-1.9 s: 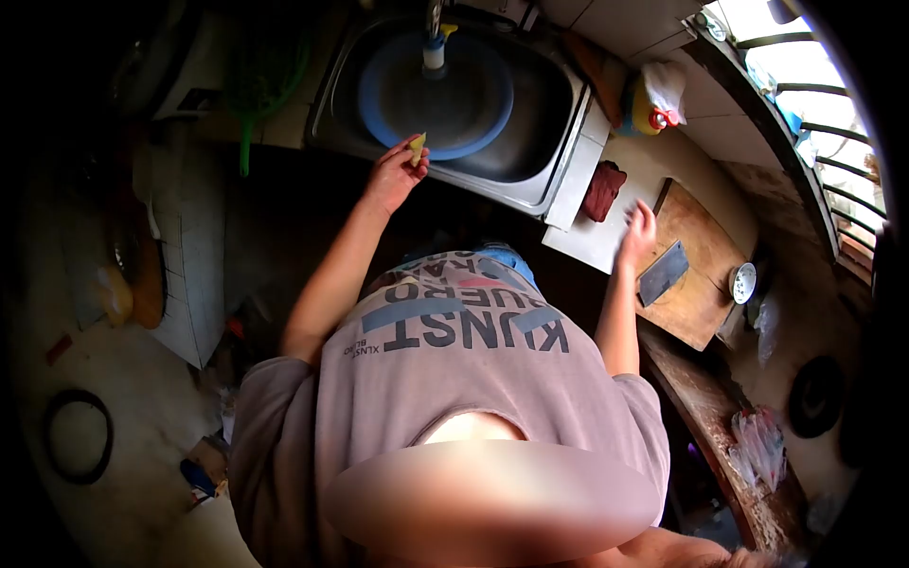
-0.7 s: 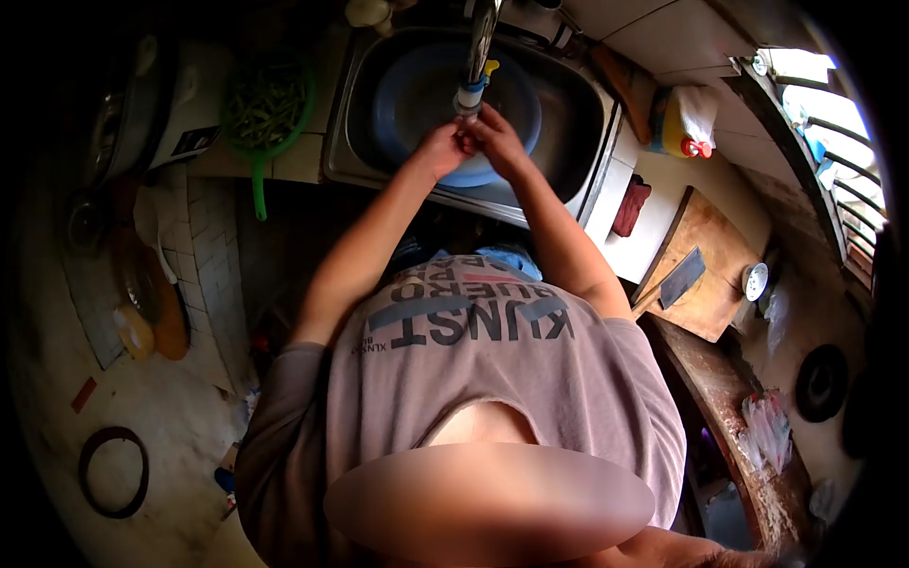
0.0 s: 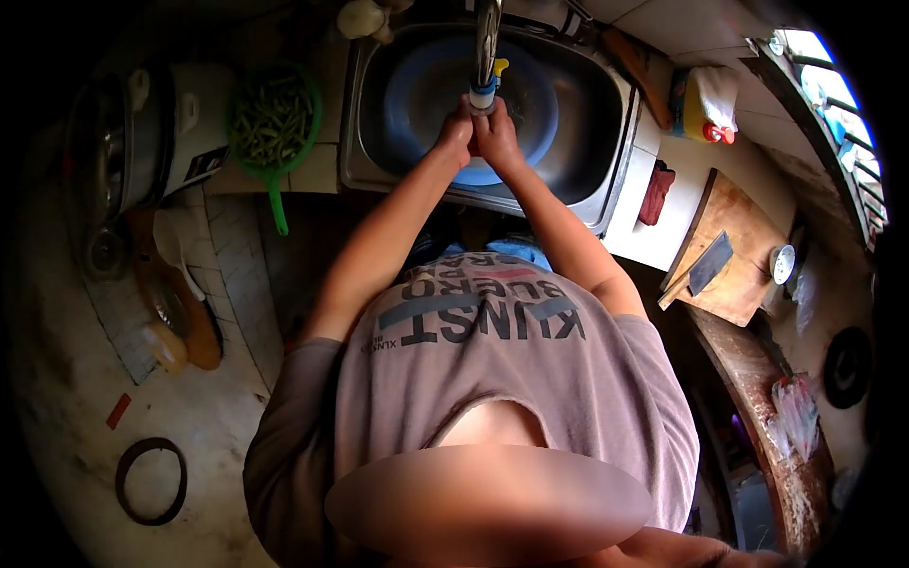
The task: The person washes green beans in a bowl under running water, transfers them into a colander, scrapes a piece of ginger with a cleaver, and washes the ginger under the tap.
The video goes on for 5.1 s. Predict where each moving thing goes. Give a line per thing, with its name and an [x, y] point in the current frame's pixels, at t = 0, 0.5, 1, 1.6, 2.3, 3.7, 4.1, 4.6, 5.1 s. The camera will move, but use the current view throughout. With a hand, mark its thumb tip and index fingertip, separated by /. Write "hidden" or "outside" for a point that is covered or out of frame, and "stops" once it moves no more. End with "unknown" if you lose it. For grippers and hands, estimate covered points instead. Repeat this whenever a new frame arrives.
left hand: [470, 95]/[491, 109] [485, 100]/[497, 110] [481, 108]/[491, 117] [478, 109]/[488, 105] [475, 109]/[480, 99] [476, 107]/[477, 120] [469, 107]/[480, 117] [477, 108]/[489, 113] [489, 106]/[495, 122]
right hand: [476, 108]/[480, 99] [492, 91]/[478, 100] [491, 89]/[484, 102] [495, 124]/[497, 100] [476, 108]/[462, 107] [476, 111]/[472, 105] [471, 103]/[469, 102] [484, 113]/[484, 101] [493, 99]/[484, 101]

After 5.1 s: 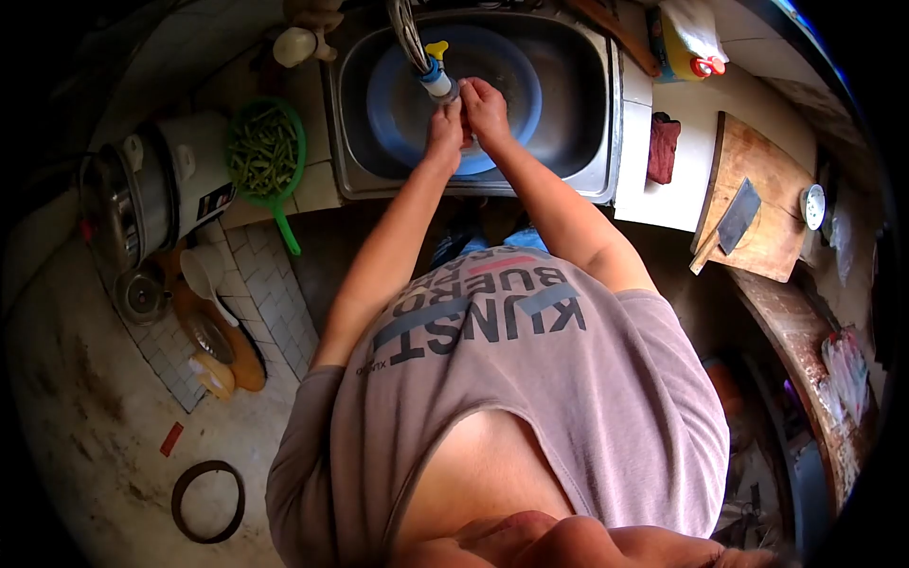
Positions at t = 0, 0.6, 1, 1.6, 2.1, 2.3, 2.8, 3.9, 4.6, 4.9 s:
left hand: [456, 93]/[467, 107] [450, 93]/[455, 112] [461, 106]/[468, 100] [463, 107]/[452, 97] [456, 103]/[461, 106] [447, 96]/[452, 105] [439, 92]/[445, 96] [447, 89]/[458, 97] [451, 92]/[456, 106] [453, 87]/[456, 90]
right hand: [461, 84]/[455, 89] [453, 89]/[457, 86] [488, 89]/[467, 88] [456, 94]/[445, 89] [460, 86]/[445, 96] [450, 88]/[434, 94] [442, 85]/[430, 96] [454, 75]/[451, 83] [453, 74]/[454, 83] [463, 83]/[454, 86]

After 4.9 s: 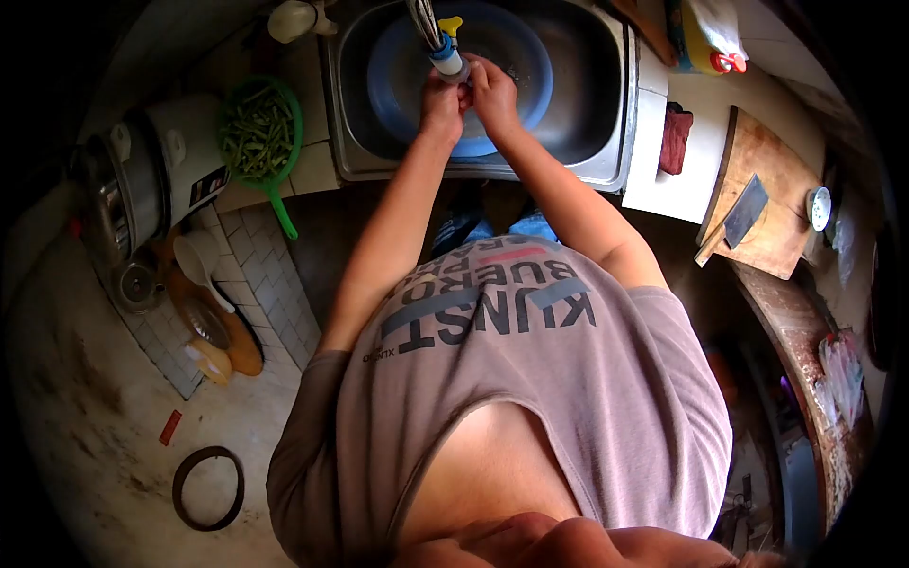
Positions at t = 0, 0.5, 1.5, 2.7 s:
right hand: [473, 62]/[463, 64] outside outside outside

